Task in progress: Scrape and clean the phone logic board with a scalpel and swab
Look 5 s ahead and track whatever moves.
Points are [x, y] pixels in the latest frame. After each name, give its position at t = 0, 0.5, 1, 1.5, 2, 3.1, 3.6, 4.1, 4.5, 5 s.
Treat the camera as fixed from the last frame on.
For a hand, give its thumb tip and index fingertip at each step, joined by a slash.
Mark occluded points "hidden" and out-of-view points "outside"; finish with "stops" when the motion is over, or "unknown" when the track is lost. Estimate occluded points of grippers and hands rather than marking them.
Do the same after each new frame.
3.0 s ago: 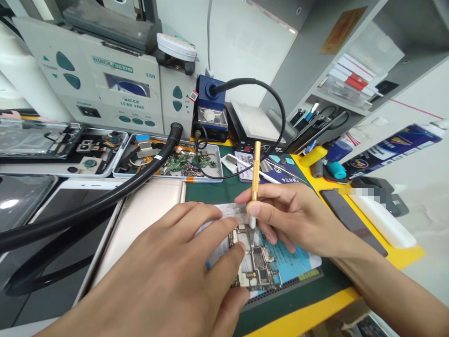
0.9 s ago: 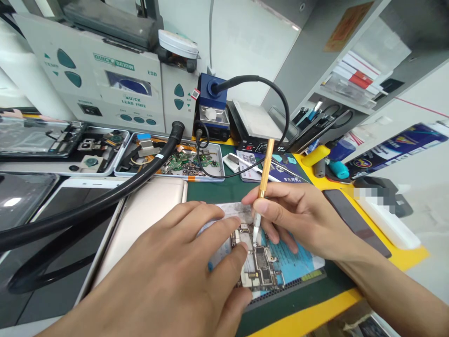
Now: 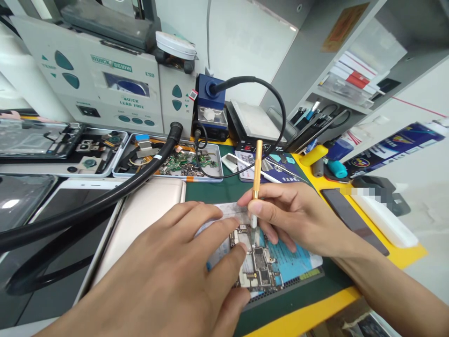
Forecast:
gold-handled scalpel: [256, 187] [256, 187] [256, 188] [259, 187] [257, 190] [260, 187] [281, 181] [307, 176] [320, 168] [325, 202]
phone logic board: [255, 259] [255, 259] [255, 259] [255, 259] [255, 259] [255, 259] [255, 259] [251, 239] [246, 225] [254, 229]
left hand: [242, 274]/[239, 260] [241, 275]/[243, 259] [244, 271]/[243, 255] [243, 271]/[239, 259] [246, 272]/[238, 261] [243, 272]/[242, 258] [239, 264]/[246, 254] [228, 262]/[239, 228] [232, 244]/[237, 215] [225, 263]/[249, 246]
right hand: [245, 203]/[235, 210] [245, 204]/[237, 211] [245, 203]/[235, 210] [247, 202]/[238, 209] [246, 204]/[236, 212] [247, 207]/[240, 213] [269, 188]/[258, 198] [283, 181]/[278, 187] [296, 167]/[293, 182] [284, 203]/[270, 201]

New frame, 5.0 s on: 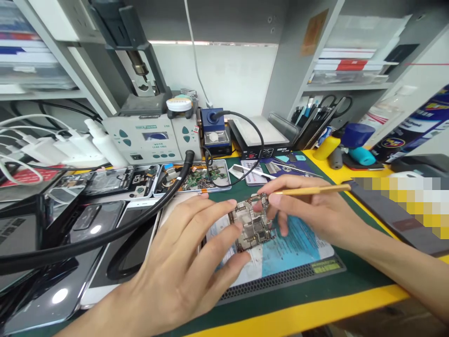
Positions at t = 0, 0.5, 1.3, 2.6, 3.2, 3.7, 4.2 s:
gold-handled scalpel: [302, 192] [303, 207] [309, 234] [297, 184] [294, 186] [293, 185] [292, 183]
phone logic board: [251, 223] [261, 224] [263, 222] [273, 207] stops
left hand: [230, 250]/[239, 232] [240, 256]/[244, 229] [225, 244]/[237, 238] [276, 304]/[267, 240] [275, 320]/[269, 250] [293, 327]/[273, 257] [246, 251]/[254, 232]
right hand: [265, 198]/[261, 198] [262, 207]/[252, 199] [276, 216]/[254, 210] [273, 192]/[261, 187] stops

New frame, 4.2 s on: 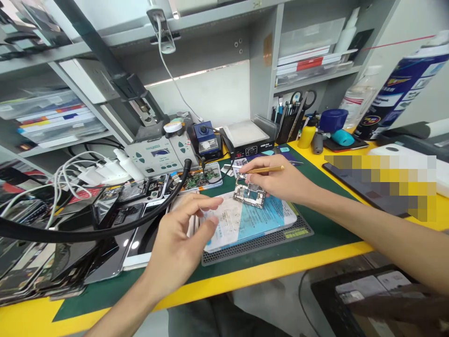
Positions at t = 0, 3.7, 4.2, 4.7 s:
gold-handled scalpel: [261, 169] [244, 186] [249, 188] [253, 191]
phone logic board: [249, 192] [223, 218] stops
right hand: [249, 179]/[240, 177] [224, 203]/[227, 201] [225, 208]/[232, 205] [232, 208]/[237, 210]

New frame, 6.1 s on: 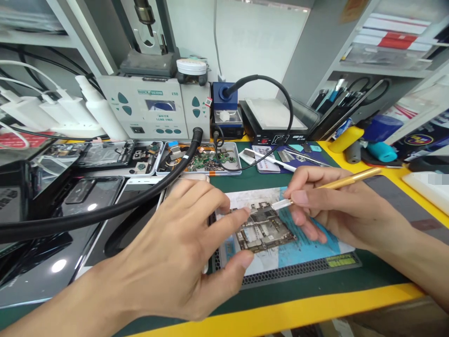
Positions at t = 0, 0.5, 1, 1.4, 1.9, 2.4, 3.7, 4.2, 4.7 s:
gold-handled scalpel: [324, 189] [323, 198] [319, 204] [319, 206] [316, 204] [316, 204] [319, 206] [321, 219] [320, 220]
left hand: [238, 248]/[249, 220] [234, 254]/[241, 222] [230, 250]/[242, 222] [236, 248]/[244, 224] [235, 246]/[241, 228] [236, 244]/[241, 230] [237, 246]/[239, 242] [238, 252]/[241, 230] [237, 253]/[240, 237]
right hand: [288, 195]/[298, 205] [279, 217]/[288, 212] [277, 221]/[284, 220] [277, 226]/[281, 222] [277, 224]/[277, 222] [277, 222]/[280, 223] [274, 224]/[276, 223] [292, 232]/[284, 222] unknown

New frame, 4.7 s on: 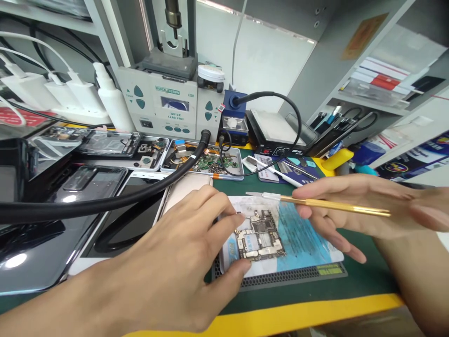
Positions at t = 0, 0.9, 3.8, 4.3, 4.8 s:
gold-handled scalpel: [320, 229] [318, 231] [318, 238] [320, 238] hidden
left hand: [241, 255]/[243, 239] [241, 251]/[241, 248] [247, 251]/[242, 260] [249, 255]/[247, 258] [248, 251]/[255, 251]

